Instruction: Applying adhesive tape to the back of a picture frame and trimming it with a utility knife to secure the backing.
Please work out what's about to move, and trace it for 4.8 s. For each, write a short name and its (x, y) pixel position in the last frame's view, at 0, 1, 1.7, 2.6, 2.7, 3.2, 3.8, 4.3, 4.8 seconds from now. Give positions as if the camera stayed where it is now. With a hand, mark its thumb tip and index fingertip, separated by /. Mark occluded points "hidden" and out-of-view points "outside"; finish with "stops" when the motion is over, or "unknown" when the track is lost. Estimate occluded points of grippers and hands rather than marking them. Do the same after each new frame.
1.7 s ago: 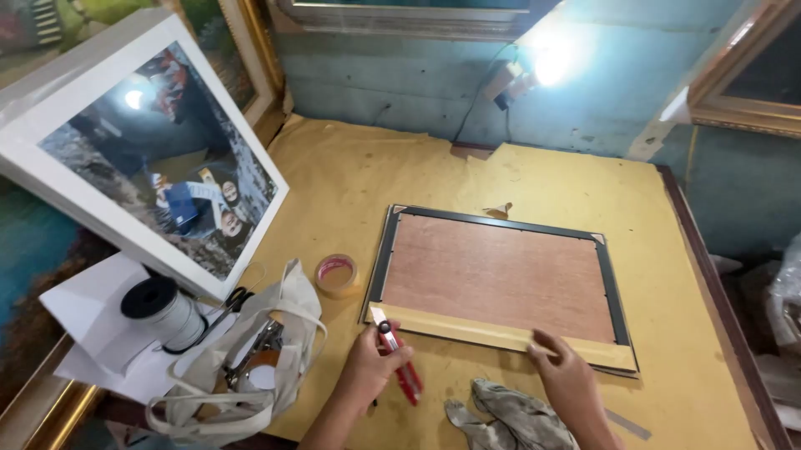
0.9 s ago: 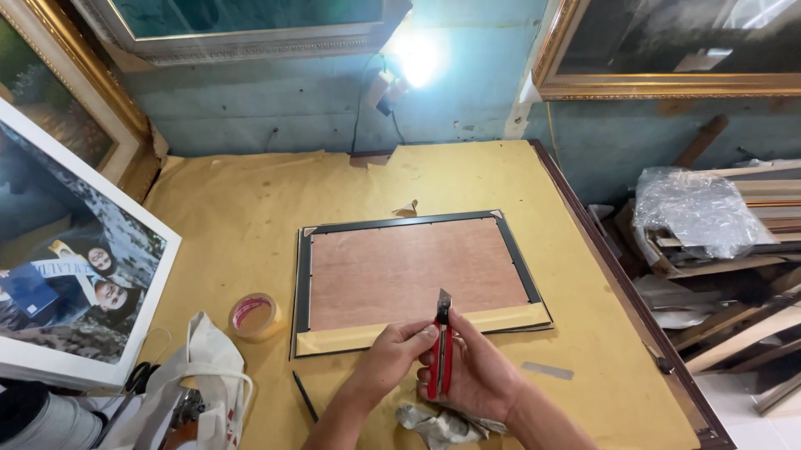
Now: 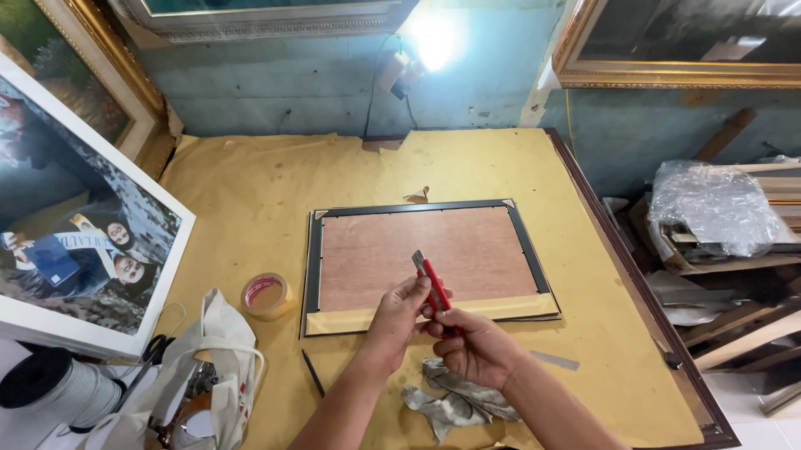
red utility knife: (434, 285) (485, 295) (510, 298) (565, 317) (562, 317) (489, 316) (431, 303) (396, 299) (410, 320)
long silver spare blade: (556, 360) (556, 360) (556, 360) (556, 360) (556, 360) (550, 358) (540, 329) (499, 329) hidden
left hand: (428, 278)/(445, 286) (480, 289)/(490, 299) (499, 284)/(502, 285) (553, 303)/(561, 308) (551, 306)/(554, 307) (480, 308)/(482, 306) (421, 297)/(422, 296) (387, 294)/(386, 296) (399, 316)/(406, 316)
right hand: (438, 317)/(431, 317) (480, 335)/(470, 329) (699, 369)/(685, 374) (760, 401)/(738, 373) (741, 380)/(719, 370) (569, 364)/(577, 360) (543, 347)/(569, 360) (478, 327)/(483, 325) (493, 361)/(491, 350)

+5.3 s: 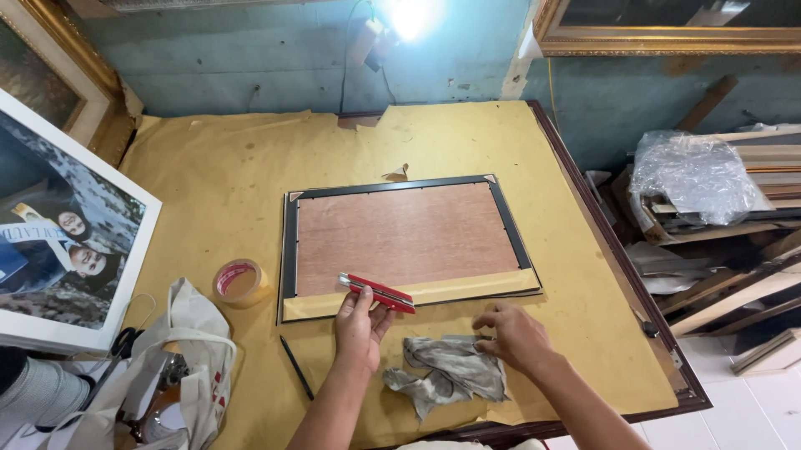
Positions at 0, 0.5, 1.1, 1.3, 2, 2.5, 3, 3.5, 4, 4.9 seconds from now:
red utility knife: (378, 294) (379, 294) (376, 295) (374, 292) (388, 283) (408, 292) (403, 288) (392, 287) (386, 286) (394, 284)
long silver spare blade: hidden hidden (457, 326) (442, 301) (439, 303) (454, 310) (450, 305) (439, 299) (434, 295) (415, 295)
black knife slider knob: hidden hidden hidden hidden hidden hidden hidden (487, 305) (453, 305) (439, 308)
left hand: (367, 289)/(369, 287) (368, 289)/(371, 287) (366, 286)/(365, 287) (362, 289)/(365, 286) (377, 279)/(379, 277) (397, 287)/(398, 283) (391, 283)/(393, 280) (378, 283)/(379, 283) (374, 282)/(374, 282) (384, 279)/(385, 273)
right hand: (474, 350)/(475, 333) (477, 346)/(482, 344) (470, 338)/(473, 331) (457, 308)/(459, 313) (453, 313)/(455, 314) (503, 340)/(492, 328) (495, 351)/(496, 353) (482, 305)/(490, 303) (461, 304)/(461, 302) (451, 315)/(445, 302)

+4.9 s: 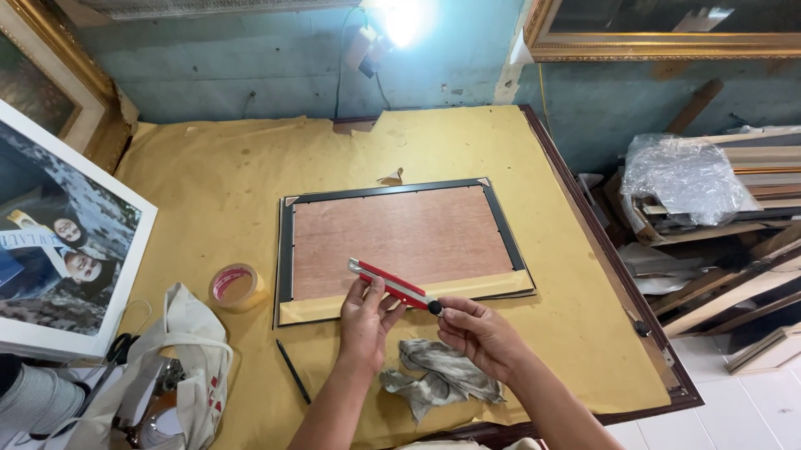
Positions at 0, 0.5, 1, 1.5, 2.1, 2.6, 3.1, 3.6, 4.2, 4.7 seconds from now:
red utility knife: (389, 284) (411, 293) (433, 299) (432, 308) (453, 310) (565, 323) (579, 338) stops
grey cloth rag: (441, 376) (441, 376) (441, 376) (441, 376) (441, 376) (475, 358) (493, 344) (451, 286) (437, 280) (455, 296)
long silver spare blade: (411, 295) (416, 298) (415, 257) (424, 261) (447, 268) (550, 299) (559, 303) stops
black knife slider knob: (434, 307) (432, 317) (436, 293) (436, 302) (516, 320) (572, 334) (582, 339) stops
left hand: (379, 280)/(381, 273) (405, 286)/(414, 287) (422, 290)/(434, 276) (428, 303)/(438, 292) (446, 299)/(472, 312) (510, 365)/(506, 339) (486, 321)/(485, 317) (377, 234)/(388, 223) (395, 237)/(391, 230) (435, 271)/(421, 267)
right hand: (446, 315)/(440, 301) (434, 315)/(428, 315) (441, 292)/(444, 330) (440, 308)/(435, 292) (455, 305)/(462, 332) (560, 325)/(573, 334) (524, 326)/(519, 308) (507, 341)/(503, 327) (458, 307)/(455, 315) (486, 260)/(479, 277)

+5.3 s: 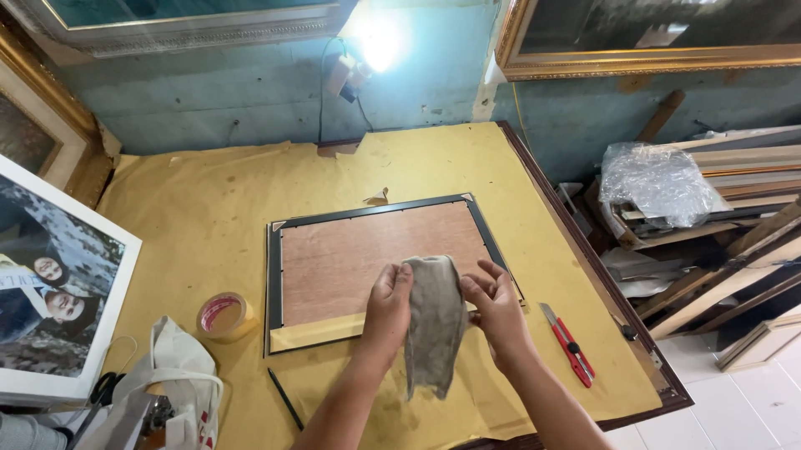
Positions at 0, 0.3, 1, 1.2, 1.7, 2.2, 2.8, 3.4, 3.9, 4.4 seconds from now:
grey cloth rag: (433, 323) (424, 278) (439, 324) (438, 333) (506, 289) (389, 316) (389, 315) (478, 294) (300, 336) (269, 337)
left hand: (402, 267)/(409, 289) (389, 276)/(403, 272) (432, 290)/(430, 298) (426, 300)/(429, 306) (396, 345)/(380, 316) (400, 360)/(374, 319) (400, 357)/(374, 317) (305, 355)/(282, 328) (280, 371)/(260, 345) (273, 370)/(253, 346)
right hand: (462, 284)/(478, 268) (457, 307)/(448, 318) (450, 298)/(430, 307) (448, 303)/(427, 306) (502, 299)/(506, 280) (384, 330)/(379, 311) (381, 327)/(377, 308) (476, 308)/(473, 289) (301, 352)/(288, 334) (272, 361)/(256, 331)

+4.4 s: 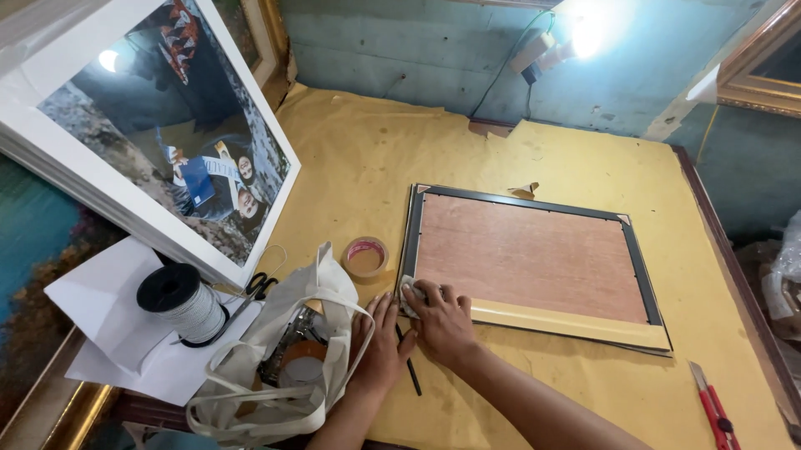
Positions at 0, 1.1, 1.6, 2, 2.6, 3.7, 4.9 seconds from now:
grey cloth rag: (414, 296) (443, 310) (429, 303) (589, 330) (622, 338) (650, 363) (608, 351)
left hand: (412, 328)/(397, 299) (408, 333)/(401, 302) (406, 331)/(399, 297) (415, 333)/(403, 299) (514, 340)/(499, 299) (636, 370)/(635, 327) (636, 373)/(637, 327)
right hand: (413, 320)/(404, 287) (435, 329)/(429, 302) (419, 322)/(419, 291) (585, 351)/(589, 322) (636, 371)/(634, 328) (695, 389)/(682, 343) (643, 374)/(637, 335)

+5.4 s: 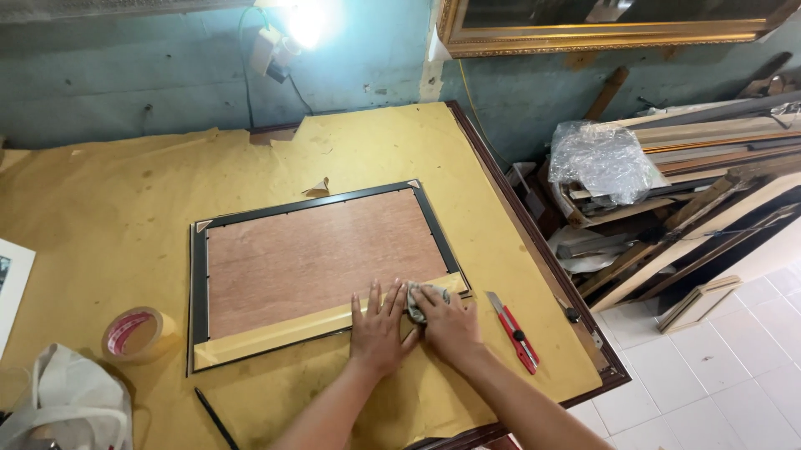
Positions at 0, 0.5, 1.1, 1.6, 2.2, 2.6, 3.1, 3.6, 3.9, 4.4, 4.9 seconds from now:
black picture frame with plywood backing: (322, 270) (322, 270) (322, 270) (322, 270) (322, 270) (322, 270) (316, 265) (331, 268) (336, 258) (228, 37) (150, 93)
grey cloth rag: (423, 301) (395, 307) (222, 358) (386, 309) (248, 348) (354, 351) (379, 376) (379, 376) (379, 376) hidden hidden
left hand: (422, 326)/(405, 284) (258, 375)/(209, 348) (215, 393)/(175, 366) (216, 393)/(177, 360) (210, 392)/(170, 361) (216, 391)/(176, 360) (224, 318)/(188, 309) (216, 291)/(192, 311) (200, 278)/(182, 302) outside outside
right hand: (423, 323)/(413, 290) (390, 329)/(379, 297) (214, 392)/(188, 358) (375, 335)/(360, 305) (235, 383)/(213, 348) (317, 389)/(326, 349) (416, 259)/(427, 249) (438, 246)/(453, 252) (449, 232)/(468, 242) (404, 170)/(432, 155) (285, 92)/(341, 94)

